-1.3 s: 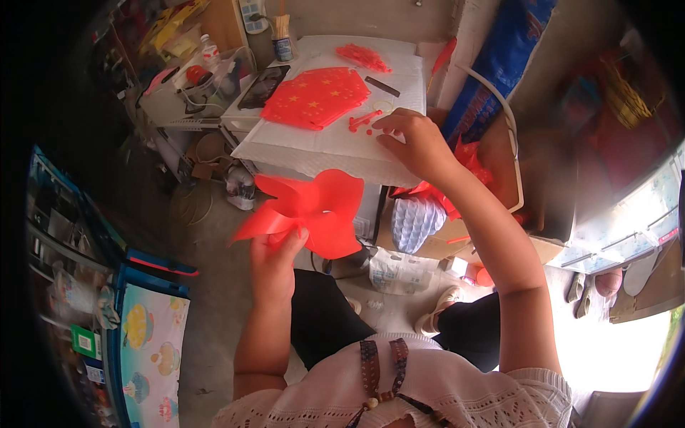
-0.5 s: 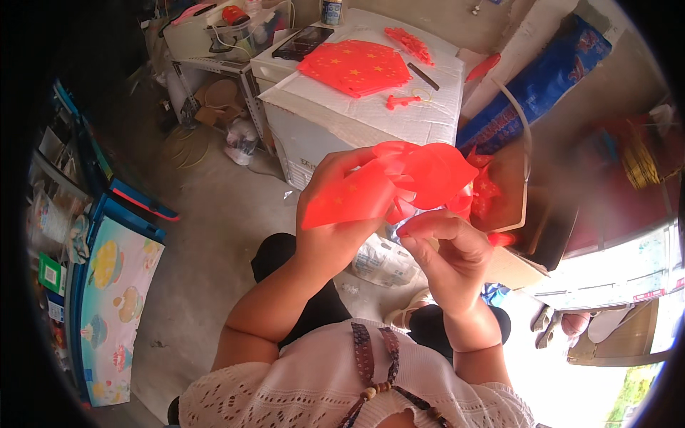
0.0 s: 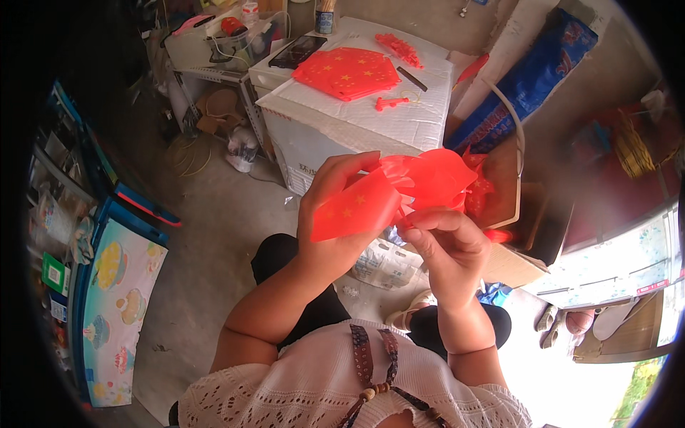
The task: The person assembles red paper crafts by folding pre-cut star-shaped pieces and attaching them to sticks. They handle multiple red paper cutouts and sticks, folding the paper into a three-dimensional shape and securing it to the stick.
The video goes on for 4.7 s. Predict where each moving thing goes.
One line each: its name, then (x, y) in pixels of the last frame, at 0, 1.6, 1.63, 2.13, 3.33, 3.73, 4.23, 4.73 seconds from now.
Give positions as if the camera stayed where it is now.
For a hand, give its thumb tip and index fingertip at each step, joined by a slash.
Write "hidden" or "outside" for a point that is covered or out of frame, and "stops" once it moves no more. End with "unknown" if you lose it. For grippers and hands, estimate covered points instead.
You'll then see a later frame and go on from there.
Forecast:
folded red star-print pinwheel: (398, 190) (408, 192) (406, 194) (416, 192) (429, 201) (439, 199) (442, 188) (451, 181)
left hand: (391, 205)/(381, 160) (395, 291)/(393, 221) (398, 306)/(412, 257) (397, 236)/(409, 225) (405, 232)/(404, 229) (409, 241)/(408, 235) (424, 246)/(418, 241) (433, 234)/(426, 231)
right hand: (405, 236)/(409, 223) (410, 231)/(402, 209) (410, 232)/(401, 211) (413, 247)/(404, 229) (428, 253)/(420, 236) (439, 252)/(440, 241) (455, 245)/(452, 244) (458, 234)/(459, 234)

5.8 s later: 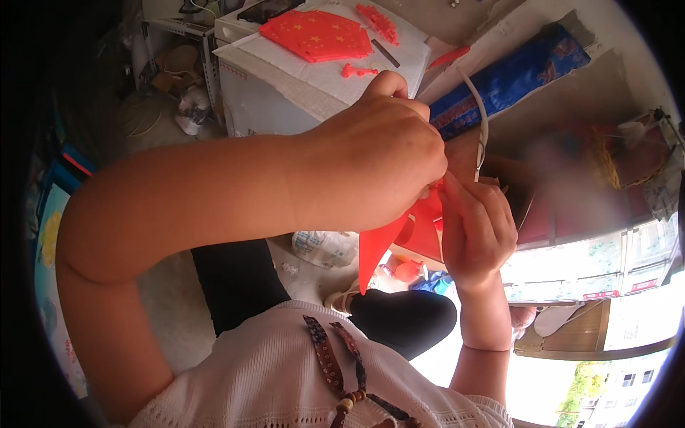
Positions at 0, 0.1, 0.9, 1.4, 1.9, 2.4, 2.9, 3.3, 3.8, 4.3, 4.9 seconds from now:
folded red star-print pinwheel: (394, 227) (394, 229) (399, 210) (413, 174) (414, 194) (424, 194) (478, 85) (482, 87) (398, 178) (412, 153) (471, 137)
small red plastic connector: (439, 185) (441, 183) (444, 164) hidden hidden hidden hidden hidden hidden hidden hidden
left hand: (403, 184)/(403, 183) (404, 183)/(406, 183) (415, 158)/(411, 159) (429, 137)/(425, 129) (457, 141)/(441, 137) (448, 145)/(451, 138) (447, 137)/(440, 137) (458, 142)/(455, 137) (455, 139)/(458, 134) (479, 121)/(473, 117) (475, 116)/(472, 113)
right hand: (442, 193)/(449, 175) (444, 191)/(454, 172) (450, 168)/(454, 163) (464, 154)/(466, 142) (468, 162)/(474, 158) (471, 166)/(478, 166) (479, 162)/(483, 163) (475, 165)/(483, 166) (481, 161)/(487, 166) (488, 138)/(494, 143) (499, 142)/(496, 138)

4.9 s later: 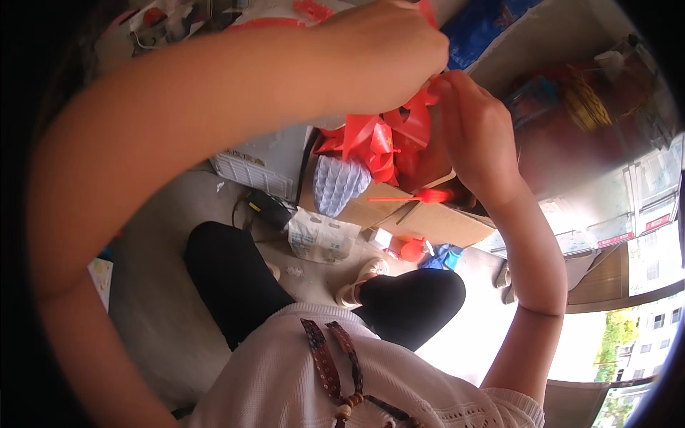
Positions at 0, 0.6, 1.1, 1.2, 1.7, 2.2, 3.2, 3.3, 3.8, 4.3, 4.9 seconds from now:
folded red star-print pinwheel: (412, 96) (343, 86) (250, 164) (251, 172) (236, 161) (242, 164) (235, 164) (238, 167) (252, 155) (283, 133) (291, 133)
small red plastic connector: hidden hidden (283, 196) (286, 198) (257, 164) (263, 169) (265, 165) (268, 168) (286, 160) (292, 151) hidden
red plastic stick: hidden (379, 198) (366, 191) (362, 211) (331, 210) (334, 213) (340, 218) (345, 219) (341, 221) (337, 217) (342, 231)
left hand: (410, 73)/(408, 71) (332, 41)/(339, 35) (228, 146)/(246, 128) (229, 167)/(250, 141) (210, 154)/(246, 139) (217, 164)/(252, 145) (208, 171)/(217, 144) (207, 172)/(218, 144) (221, 167)/(227, 145) (287, 222)/(268, 162) (290, 182)/(299, 160)
right hand: (445, 92)/(441, 90) (397, 201)/(397, 196) (391, 200)/(390, 184) (381, 213)/(376, 188) (352, 221)/(347, 204) (355, 232)/(349, 204) (353, 233)/(358, 224) (355, 232)/(362, 221) (348, 238)/(354, 231) (343, 235)/(349, 227) (343, 244)/(348, 239)

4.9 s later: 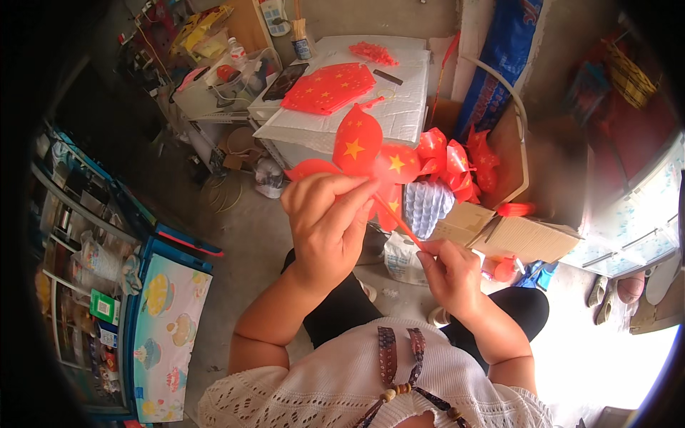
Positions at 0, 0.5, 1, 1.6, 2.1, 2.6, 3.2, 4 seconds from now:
folded red star-print pinwheel: (366, 163) (373, 169) (401, 167) (404, 177) (381, 188) (364, 185) (423, 174) (416, 184)
small red plastic connector: hidden hidden (384, 204) (380, 209) (413, 198) (411, 186) hidden hidden
red plastic stick: (415, 240) (418, 248) (430, 242) (426, 248) (445, 244) (437, 243) (450, 286) (450, 281)
left hand: (367, 200)/(372, 182) (374, 207)/(379, 188) (374, 206)/(373, 191) (375, 216)/(372, 204) (261, 155)/(309, 128) (253, 156)/(326, 111) (377, 189)/(368, 169) (367, 184)/(372, 179)
right hand: (421, 254)/(425, 250) (420, 261)/(426, 258) (430, 252)/(440, 249) (431, 257)/(436, 250) (441, 257)/(441, 253) (436, 251)/(429, 246) (447, 237)/(429, 250) (442, 238)/(430, 241)

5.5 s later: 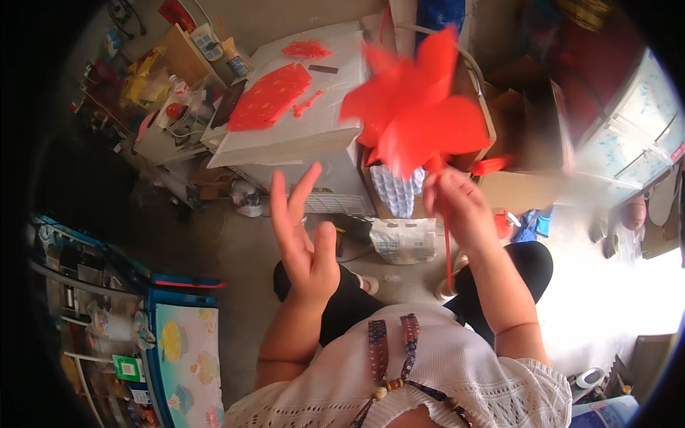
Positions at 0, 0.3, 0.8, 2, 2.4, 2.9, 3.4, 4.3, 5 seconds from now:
folded red star-print pinwheel: (412, 105) (525, 23) (427, 86) hidden hidden hidden hidden hidden hidden
red plastic stick: (446, 235) (496, 110) hidden hidden hidden hidden hidden hidden hidden
flat red pinwheel cutout: (270, 97) (270, 97) (270, 97) (284, 91) (275, 92) (233, 66) (222, 58) (355, 119) (353, 124)
small red plastic pin: hidden hidden (306, 98) (294, 112) (273, 106) (279, 43) (293, 49) hidden hidden
left hand: (329, 214)/(284, 167) (335, 225)/(293, 181) (337, 225)/(313, 190) (280, 114)/(276, 103) (272, 103)/(272, 101) (211, 81)/(209, 77) (196, 79)/(191, 76) (289, 137)/(289, 123) (293, 139)/(293, 125)
right hand: (444, 175)/(426, 186) (484, 117)/(477, 112) (437, 110)/(437, 106) (316, 114)/(311, 112) (299, 104)/(290, 101) (306, 43)/(301, 39) (323, 50)/(322, 46) (385, 105)/(366, 101) unknown

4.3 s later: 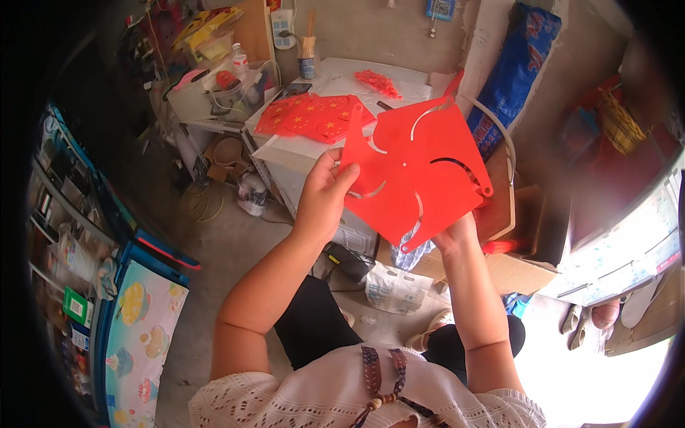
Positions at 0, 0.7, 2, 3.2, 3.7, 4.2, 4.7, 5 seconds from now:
flat red pinwheel cutout: (412, 171) (410, 176) (422, 211) (421, 218) hidden hidden hidden hidden
stack of red star-print cutouts: (312, 117) (312, 117) (312, 117) (312, 117) (312, 117) (324, 117) (332, 110) (333, 111)
left hand: (356, 165)/(357, 151) (357, 168)/(358, 155) (377, 183)/(375, 154) (406, 224)/(386, 187) (372, 182)/(367, 142) (287, 118)/(285, 117) (349, 135)/(352, 122) (356, 139)/(363, 131)

